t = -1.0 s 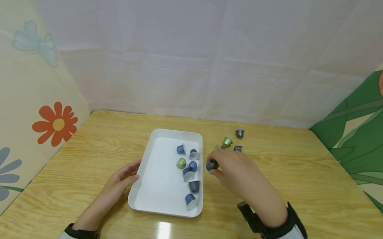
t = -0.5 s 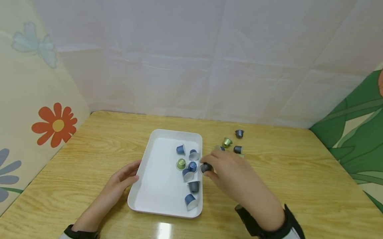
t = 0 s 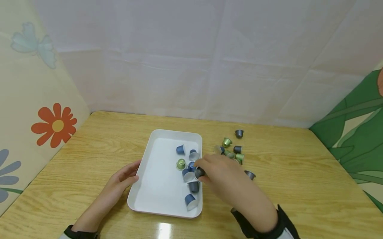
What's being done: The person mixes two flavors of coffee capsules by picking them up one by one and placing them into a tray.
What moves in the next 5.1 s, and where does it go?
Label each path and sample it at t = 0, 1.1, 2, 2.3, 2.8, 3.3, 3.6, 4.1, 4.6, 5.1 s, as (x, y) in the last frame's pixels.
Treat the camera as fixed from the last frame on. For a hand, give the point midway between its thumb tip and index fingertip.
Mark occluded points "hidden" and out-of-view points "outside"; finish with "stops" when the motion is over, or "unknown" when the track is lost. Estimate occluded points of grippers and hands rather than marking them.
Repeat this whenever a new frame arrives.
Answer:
dark gray coffee capsule: (199, 173) (188, 186) (181, 192) stops
right hand: (205, 175) (197, 186) (193, 187) (194, 187) (194, 185) (197, 180) (203, 175) (215, 172) (222, 174) (235, 172)

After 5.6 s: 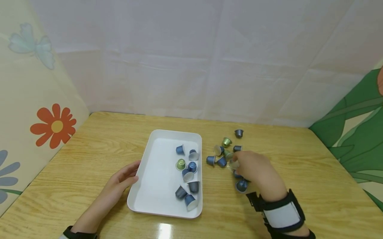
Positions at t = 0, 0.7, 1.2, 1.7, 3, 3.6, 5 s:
blue coffee capsule: (237, 175) (237, 175) (237, 175) (237, 174) (236, 173) (236, 168) (222, 164)
right hand: (243, 168) (245, 171) (245, 174) (245, 177) (243, 176) (244, 173) (231, 167)

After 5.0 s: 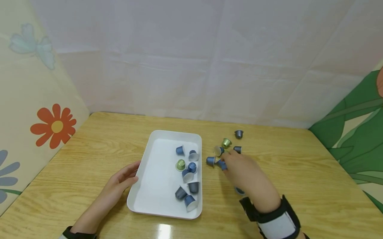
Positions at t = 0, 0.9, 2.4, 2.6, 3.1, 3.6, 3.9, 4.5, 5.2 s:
blue coffee capsule: (222, 165) (210, 162) (188, 177) (188, 178) (187, 180) (178, 181) stops
right hand: (231, 168) (217, 163) (197, 176) (196, 178) (193, 181) (192, 183) (191, 183) (191, 183) (197, 177)

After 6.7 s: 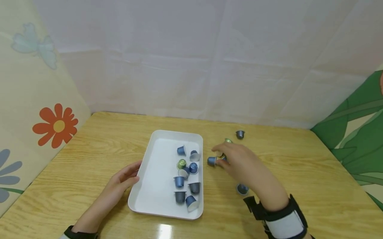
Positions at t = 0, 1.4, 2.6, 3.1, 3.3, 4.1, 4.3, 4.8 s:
right hand: (222, 157) (240, 157) (245, 163) (244, 166) stops

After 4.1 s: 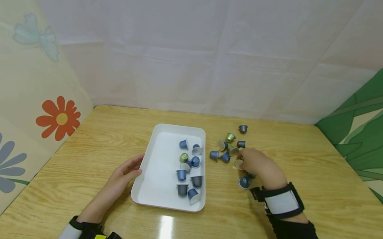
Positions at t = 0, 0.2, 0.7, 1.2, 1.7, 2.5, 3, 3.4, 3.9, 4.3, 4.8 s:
green coffee capsule: (239, 164) (240, 165) (240, 164) (239, 162) (236, 161) (229, 160) (226, 160) (223, 161) (220, 165) (217, 168) (215, 170)
right hand: (247, 163) (247, 163) (247, 164) (246, 163) (241, 156) (237, 163) (234, 164) (231, 165) (226, 167) (222, 167) (220, 168)

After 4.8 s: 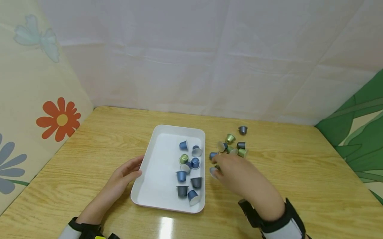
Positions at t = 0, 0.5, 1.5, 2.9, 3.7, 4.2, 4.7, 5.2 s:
right hand: (220, 169) (219, 171) (215, 171) (199, 190) (195, 201) (191, 204) (188, 205) (187, 204)

